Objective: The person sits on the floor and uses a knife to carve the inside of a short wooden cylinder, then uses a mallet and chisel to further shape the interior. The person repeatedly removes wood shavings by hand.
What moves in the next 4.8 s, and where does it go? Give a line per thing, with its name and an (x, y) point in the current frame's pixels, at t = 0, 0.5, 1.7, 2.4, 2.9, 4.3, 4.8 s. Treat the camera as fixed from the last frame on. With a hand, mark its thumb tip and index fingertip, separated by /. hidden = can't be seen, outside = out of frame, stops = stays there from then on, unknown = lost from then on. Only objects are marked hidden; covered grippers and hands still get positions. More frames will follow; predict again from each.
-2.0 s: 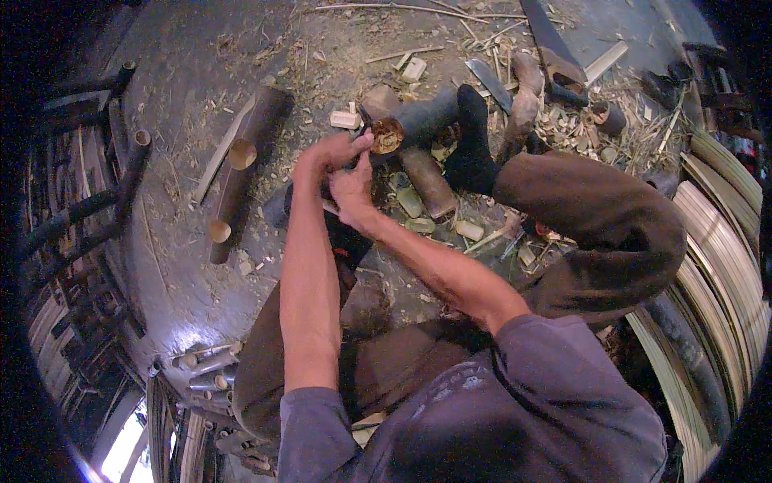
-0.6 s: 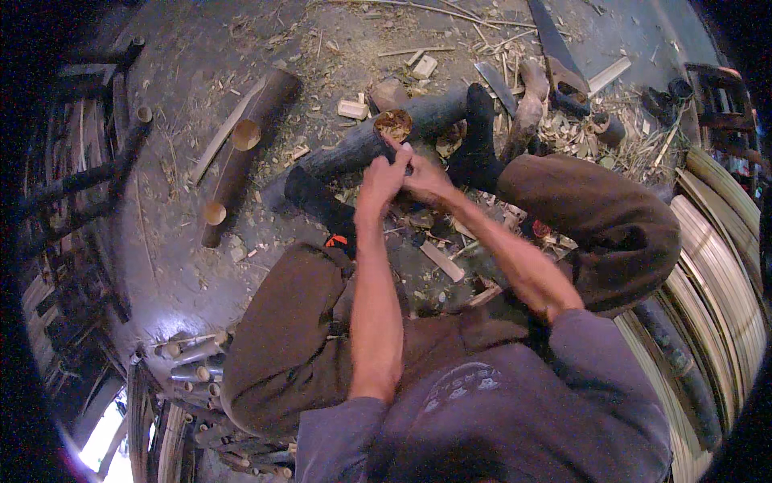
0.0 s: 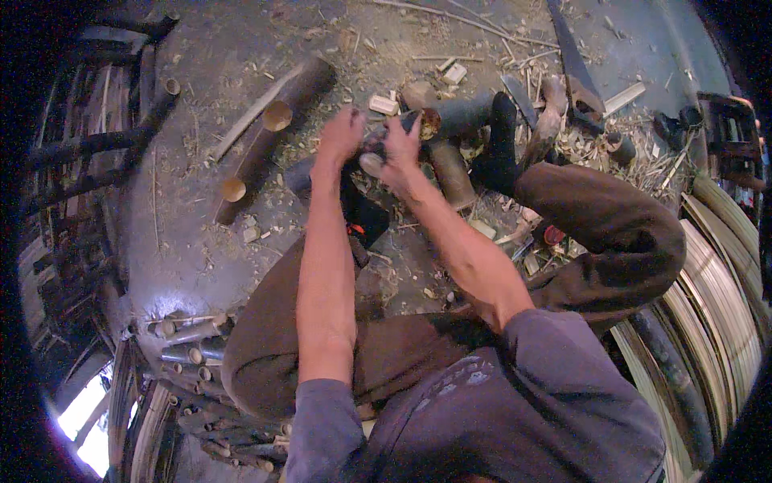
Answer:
curved broad-bladed knife: (392, 135) (403, 222) (414, 225) stops
wooden-handled chisel: (447, 250) (447, 250) (447, 250) (447, 250) (447, 250) (476, 223) (365, 109)
curved wooden club mallet: (549, 116) (549, 116) (549, 116) (549, 116) (549, 116) (543, 112) (674, 119)
left hand: (364, 123)/(354, 115) (383, 159)/(380, 115) (385, 149)/(381, 111) (386, 151)/(383, 113) (387, 152)/(381, 113) (480, 223)/(481, 205) (344, 72)/(348, 71)
right hand: (387, 121)/(414, 119) (414, 257)/(404, 223) (690, 166)/(689, 156) (715, 191)/(714, 181) (720, 196)/(719, 186) (574, 236)/(580, 233) (693, 174)/(677, 159)

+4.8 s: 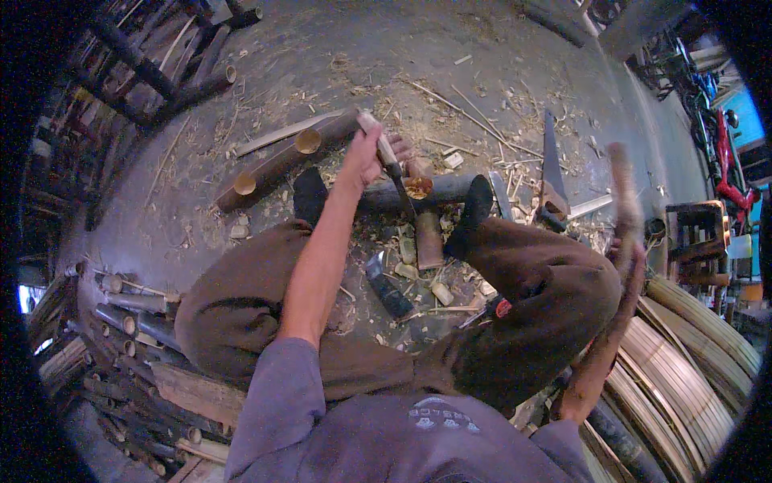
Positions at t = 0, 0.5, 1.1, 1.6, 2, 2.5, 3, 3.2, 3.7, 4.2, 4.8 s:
wooden-handled chisel: (387, 157) (387, 148) (465, 205) (453, 202) (457, 188) (455, 170) (454, 191) (449, 187) (445, 185) (436, 184) (442, 151)
curved wooden club mallet: (626, 211) (695, 261) (582, 223) (488, 219) (506, 199) (501, 175) (530, 193) (527, 194) (525, 191) (519, 193) (534, 114)
left hand: (382, 126)/(383, 128) (380, 106)/(374, 109) (483, 216)/(480, 201) (472, 207)/(468, 200) (469, 194)/(466, 181) (474, 172)/(466, 159) (470, 194)/(465, 181) (467, 188)/(460, 180) (464, 190)/(458, 177) (454, 190)/(445, 179) (457, 153)/(446, 147)
right hand: (636, 250)/(624, 241) (672, 294)/(651, 279) (551, 270)/(557, 262) (467, 254)/(497, 237) (481, 233)/(505, 214) (481, 207)/(508, 184) (507, 239)/(536, 217) (502, 242)/(534, 216) (496, 240)/(529, 214) (475, 240)/(513, 211) (480, 183)/(506, 158)

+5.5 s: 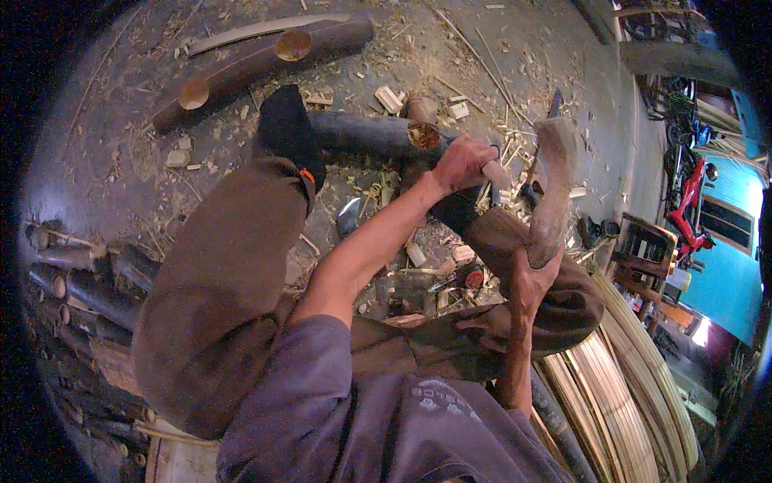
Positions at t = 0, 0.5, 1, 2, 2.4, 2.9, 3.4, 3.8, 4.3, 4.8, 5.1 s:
wooden-handled chisel: (478, 163) (471, 140) (472, 153) (472, 159) (469, 145) (471, 168) (467, 156) (459, 156) (459, 119) (469, 160) (471, 168)
curved wooden club mallet: (552, 196) (578, 178) (567, 176) (541, 170) (509, 160) (533, 175) (542, 193) (532, 197) (541, 134) (525, 158) (554, 193)
left hand: (488, 177)/(493, 163) (488, 150)/(483, 142) (489, 168)/(488, 153) (483, 175)/(486, 161) (490, 157)/(486, 147) (492, 169)/(486, 159) (481, 164)/(480, 154) (468, 164)/(469, 149) (482, 122)/(476, 109) (479, 159)/(474, 149) (485, 177)/(484, 165)
right hand: (519, 248)/(557, 229) (506, 215)/(547, 202) (522, 223)/(564, 211) (516, 220)/(548, 201) (494, 212)/(536, 192) (504, 222)/(542, 203) (506, 243)/(547, 228) (478, 235)/(528, 231) (510, 181)/(541, 164) (509, 199)/(536, 180) (520, 241)/(556, 229)

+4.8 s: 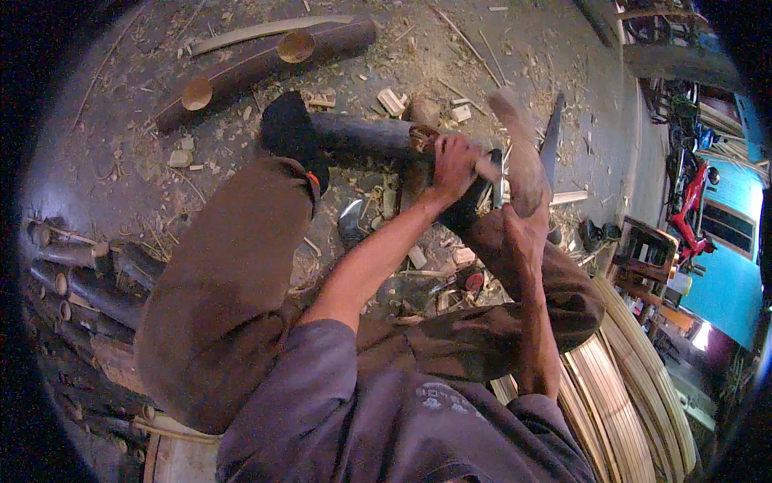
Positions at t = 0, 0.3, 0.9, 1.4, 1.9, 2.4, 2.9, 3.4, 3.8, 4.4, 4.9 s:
wooden-handled chisel: (468, 161) (470, 169) (468, 146) (475, 151) (470, 136) (470, 113) (464, 101) (468, 126) (465, 106) (466, 130) (473, 129)
curved wooden club mallet: (523, 159) (552, 195) (529, 168) (550, 158) (519, 146) (523, 125) (530, 97) (565, 126) (515, 112) (520, 139) (557, 146)
left hand: (478, 160)/(472, 151) (484, 178)/(482, 166) (485, 152)/(486, 139) (492, 161)/(484, 151) (492, 151)/(487, 135) (489, 114)/(479, 106) (482, 101)/(472, 93) (487, 131)/(489, 118) (488, 108)/(472, 93) (487, 139)/(481, 126) (500, 137)/(488, 127)
right hand: (507, 201)/(535, 182) (518, 243)/(555, 231) (494, 214)/(537, 205) (509, 213)/(555, 198) (505, 200)/(543, 178) (509, 174)/(550, 156) (503, 148)/(538, 125) (522, 182)/(568, 171) (509, 158)/(548, 136) (510, 191)/(546, 172) (533, 199)/(575, 187)

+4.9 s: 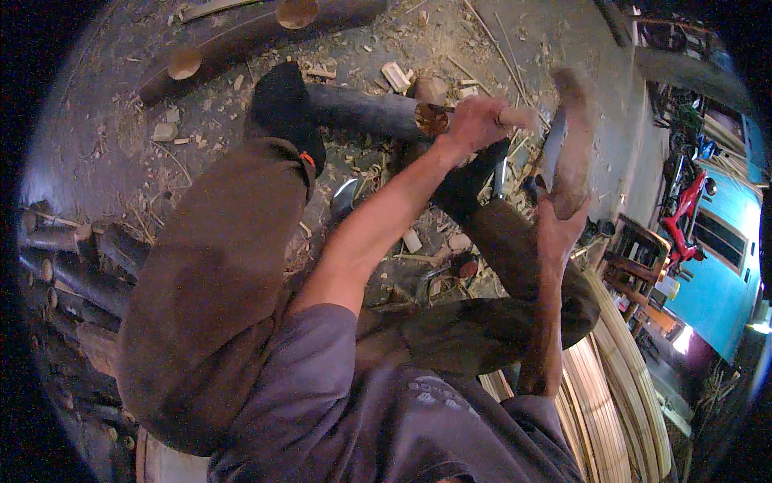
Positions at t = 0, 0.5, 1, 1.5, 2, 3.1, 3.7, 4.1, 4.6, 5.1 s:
wooden-handled chisel: (489, 117) (492, 122) (507, 126) (373, 98) (383, 119) (508, 151) (495, 149) (485, 128) (474, 153) (466, 174)
curved wooden club mallet: (574, 147) (583, 148) (624, 224) (676, 305) (671, 304) (627, 228) (610, 203) (596, 186) (573, 175) (504, 202)
left hand: (515, 129)/(504, 117) (509, 137)/(510, 117) (526, 144)/(517, 133) (364, 114)/(377, 87) (387, 110)/(402, 94) (524, 167)/(525, 144) (508, 159)/(504, 141) (505, 138)/(494, 125) (489, 159)/(485, 149) (484, 175)/(479, 168)
right hand: (544, 197)/(586, 191) (534, 192)/(579, 186) (586, 250)/(602, 247) (661, 314)/(651, 305) (663, 316)/(659, 300) (602, 254)/(597, 256) (582, 234)/(590, 232) (544, 211)/(573, 202) (526, 227)/(564, 220) (479, 243)/(513, 228)

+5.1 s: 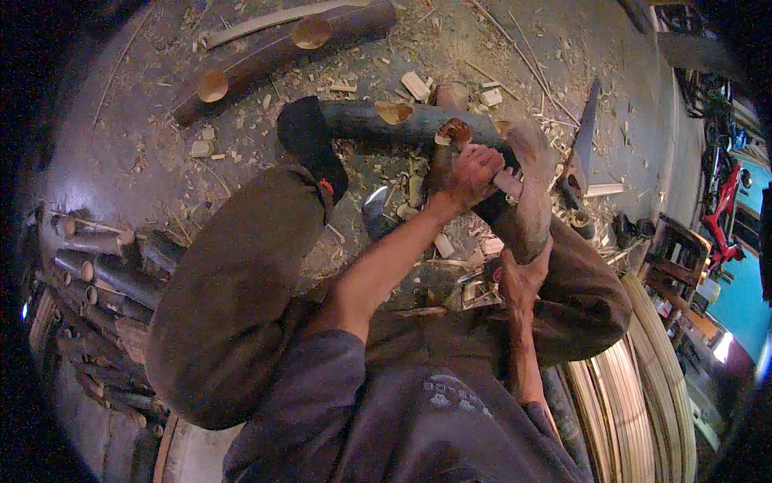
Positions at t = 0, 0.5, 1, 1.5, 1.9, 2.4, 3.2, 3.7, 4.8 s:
wooden-handled chisel: (492, 173) (463, 79) (457, 93) (466, 94) (453, 119) (446, 146) (439, 158) (491, 162) (494, 168)
curved wooden club mallet: (532, 199) (548, 196) (543, 194) (556, 147) (516, 120) (503, 164) (490, 143) (576, 193) (532, 191)
left hand: (510, 172)/(505, 166) (488, 83)/(475, 84) (481, 101)/(469, 102) (481, 108)/(479, 97) (480, 129)/(483, 112) (463, 146)/(470, 131) (474, 149)/(469, 143) (500, 169)/(496, 158) (511, 164)/(501, 160)
right hand: (508, 242)/(543, 226) (512, 237)/(547, 221) (509, 236)/(545, 220) (520, 190)/(567, 165) (512, 187)/(556, 151) (492, 227)/(536, 196) (488, 215)/(539, 184) (522, 241)/(576, 231) (508, 240)/(551, 221)

